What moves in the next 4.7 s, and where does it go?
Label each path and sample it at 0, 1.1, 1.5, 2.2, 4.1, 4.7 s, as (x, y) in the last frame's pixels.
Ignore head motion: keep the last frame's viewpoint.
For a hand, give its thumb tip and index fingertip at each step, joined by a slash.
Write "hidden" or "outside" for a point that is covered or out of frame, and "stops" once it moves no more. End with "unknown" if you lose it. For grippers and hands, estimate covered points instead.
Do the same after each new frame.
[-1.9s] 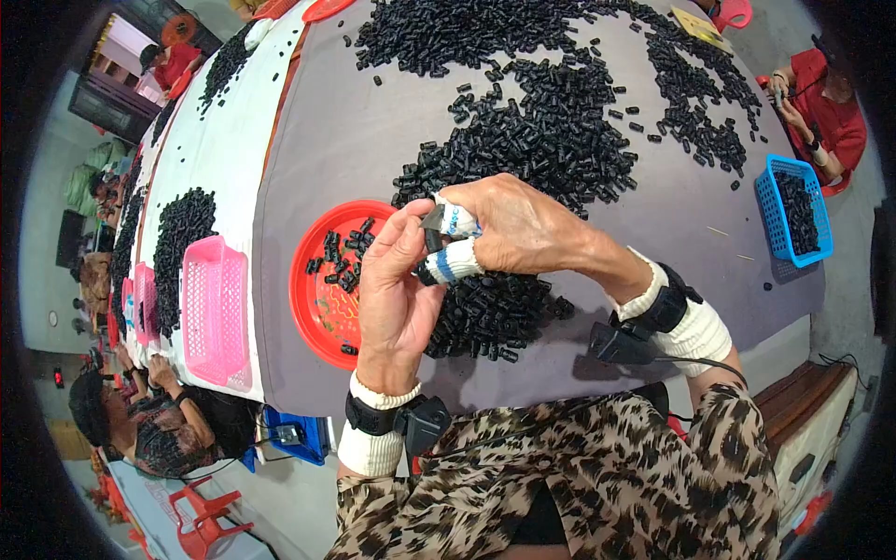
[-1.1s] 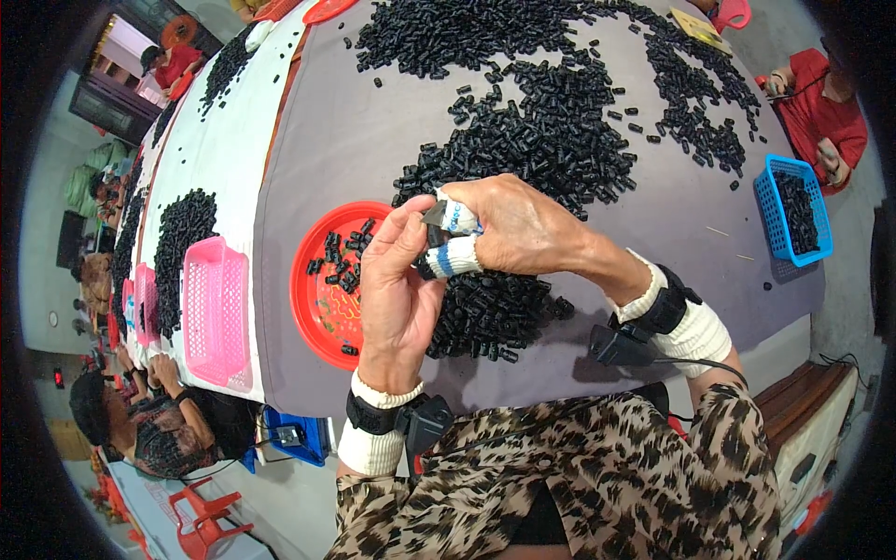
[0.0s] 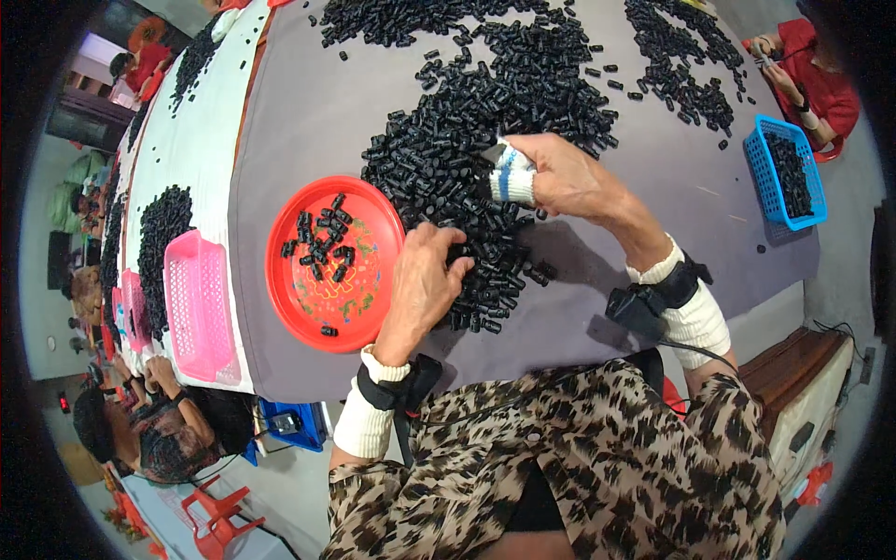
small metal trimming blade: (493, 154) (392, 153) (394, 142) (403, 154) (398, 180) (396, 185)
small black plastic cap: hidden (362, 198) (360, 194) (369, 176) (394, 202) (394, 207)
left hand: (462, 254)/(457, 236) (339, 213)/(342, 180) (340, 206)/(339, 172) (362, 191)/(350, 142) (367, 195)/(383, 162) (368, 193)/(388, 163)
right hand: (497, 185)/(510, 182) (374, 217)/(392, 190) (369, 196)/(389, 190) (379, 196)/(405, 182) (407, 233)/(408, 194) (400, 239)/(410, 204)

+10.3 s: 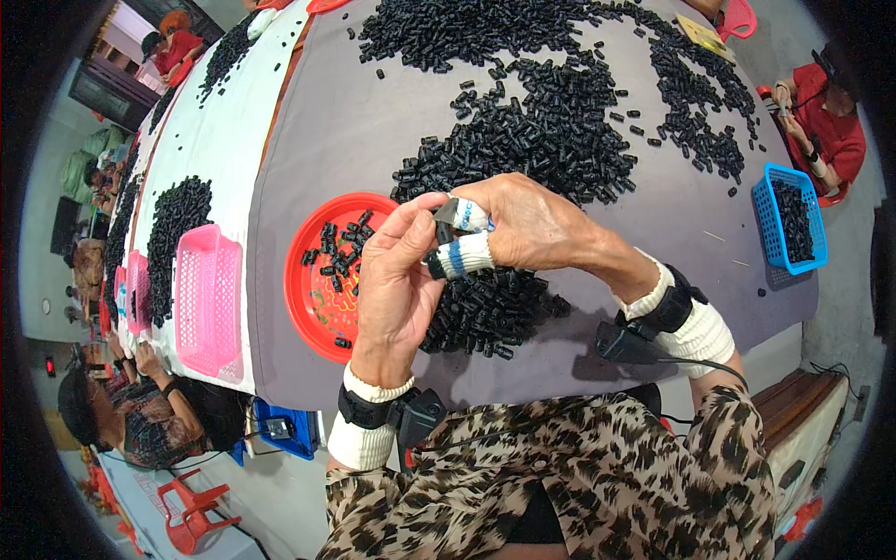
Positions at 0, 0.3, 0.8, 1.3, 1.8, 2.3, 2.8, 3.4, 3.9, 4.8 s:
small metal trimming blade: (447, 213) (446, 214) (450, 204) (440, 216) (450, 215) (473, 212) (476, 232) (475, 229) (455, 230) (437, 229)
small black plastic cap: (444, 232) (446, 234) (443, 227) (437, 236) (444, 235) (463, 232) (474, 257) (463, 244) (432, 255) (435, 249)
left hand: (417, 214)/(437, 192) (422, 215)/(439, 194) (416, 209)/(436, 187) (408, 216)/(429, 195) (410, 222)/(436, 197) (438, 217)/(461, 195) (443, 233)/(473, 211) (445, 251)/(450, 225) (410, 241)/(432, 223) (416, 230)/(432, 212)
right hand: (441, 264)/(461, 243) (441, 264)/(462, 242) (445, 259)/(463, 239) (436, 271)/(452, 242) (444, 274)/(464, 247) (471, 273)/(482, 247) (482, 286)/(494, 256) (465, 286)/(487, 263) (453, 284)/(469, 256) (437, 274)/(449, 245)

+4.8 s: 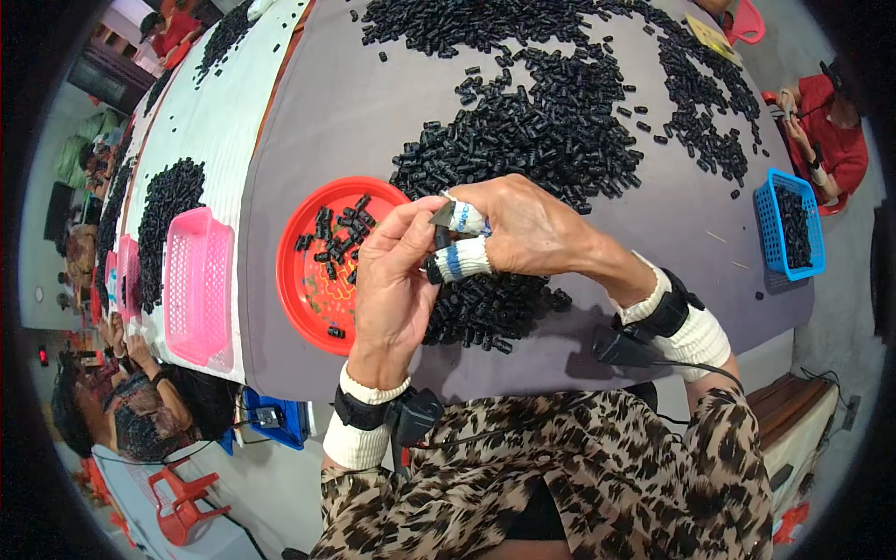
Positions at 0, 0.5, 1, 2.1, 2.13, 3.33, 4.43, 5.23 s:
small metal trimming blade: (442, 216) (444, 218) (445, 209) (455, 194) (465, 185) (547, 200) (474, 173) (463, 179)
small black plastic cap: (440, 237) (443, 238) (437, 231) (383, 231) (383, 231) hidden hidden hidden
small black plastic cap: hidden hidden hidden hidden hidden hidden (430, 217) (426, 191)
left hand: (421, 215)/(438, 198) (425, 214)/(440, 197) (413, 212)/(435, 193) (373, 221)/(382, 206) (359, 222)/(365, 207) (520, 267)/(514, 254) (435, 231)/(421, 193) (421, 200)/(427, 165)
right hand: (442, 263)/(454, 233) (446, 264)/(448, 231) (443, 269)/(449, 237) (458, 235)/(469, 220) (461, 220)/(475, 208) (547, 229)/(547, 232) (454, 227)/(463, 207) (445, 230)/(462, 210)

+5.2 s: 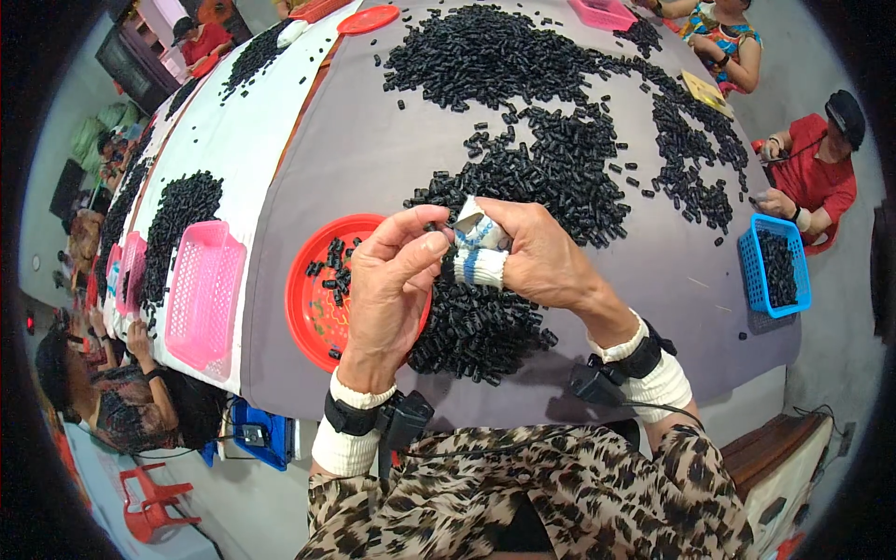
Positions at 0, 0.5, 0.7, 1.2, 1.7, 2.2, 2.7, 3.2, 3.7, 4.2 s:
small metal trimming blade: (469, 223) (473, 215) (460, 220) (446, 224) (452, 227) (453, 226) (451, 230) (450, 239) (458, 221) (456, 227)
small black plastic cap: (438, 230) (445, 234) (442, 236) (443, 242) (449, 246) (447, 243) (447, 249) (449, 255) (444, 240) (447, 247)
right hand: (451, 262)/(466, 248) (451, 255)/(465, 240) (446, 265)/(459, 245) (440, 272)/(462, 249) (446, 279)/(452, 249) (446, 278)/(461, 254) (446, 283)/(455, 253) (447, 285)/(458, 259) (444, 278)/(464, 252) (450, 275)/(462, 253)

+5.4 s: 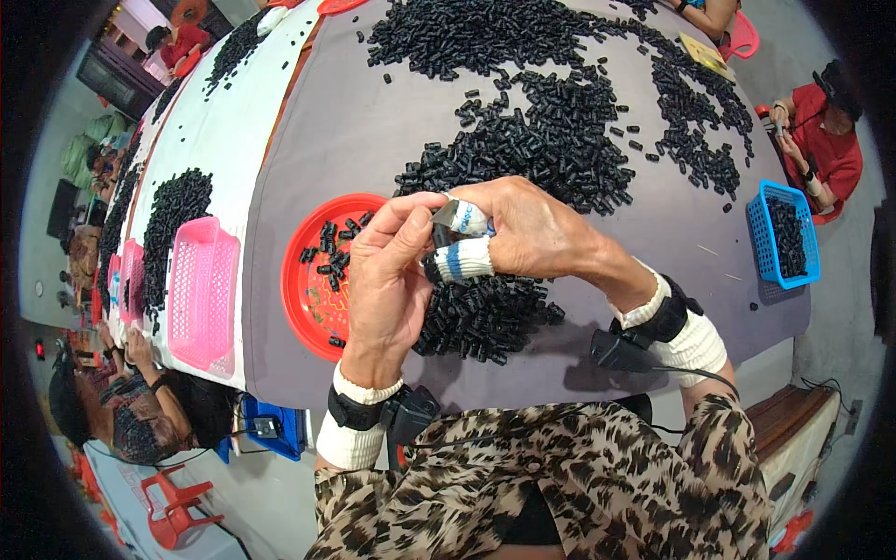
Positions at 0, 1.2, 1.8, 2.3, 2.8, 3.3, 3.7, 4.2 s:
small metal trimming blade: (445, 214) (516, 192) (511, 188) (426, 197) (416, 205) (420, 212) (427, 201) (429, 209)
small black plastic cap: hidden hidden hidden (402, 218) (412, 229) (415, 231) (418, 224) (422, 231)
left hand: (417, 209)/(437, 196) (490, 287)/(488, 265) (445, 224)/(458, 213) (365, 207)/(395, 189) (379, 209)/(404, 190) (388, 207)/(412, 192) (387, 202)/(414, 189) (395, 205)/(419, 193)
right hand: (440, 268)/(455, 237) (529, 221)/(529, 219) (511, 224)/(514, 224) (415, 258)/(437, 229) (413, 260)/(442, 227) (421, 257)/(439, 232) (421, 258)/(434, 227) (426, 265)/(438, 229)

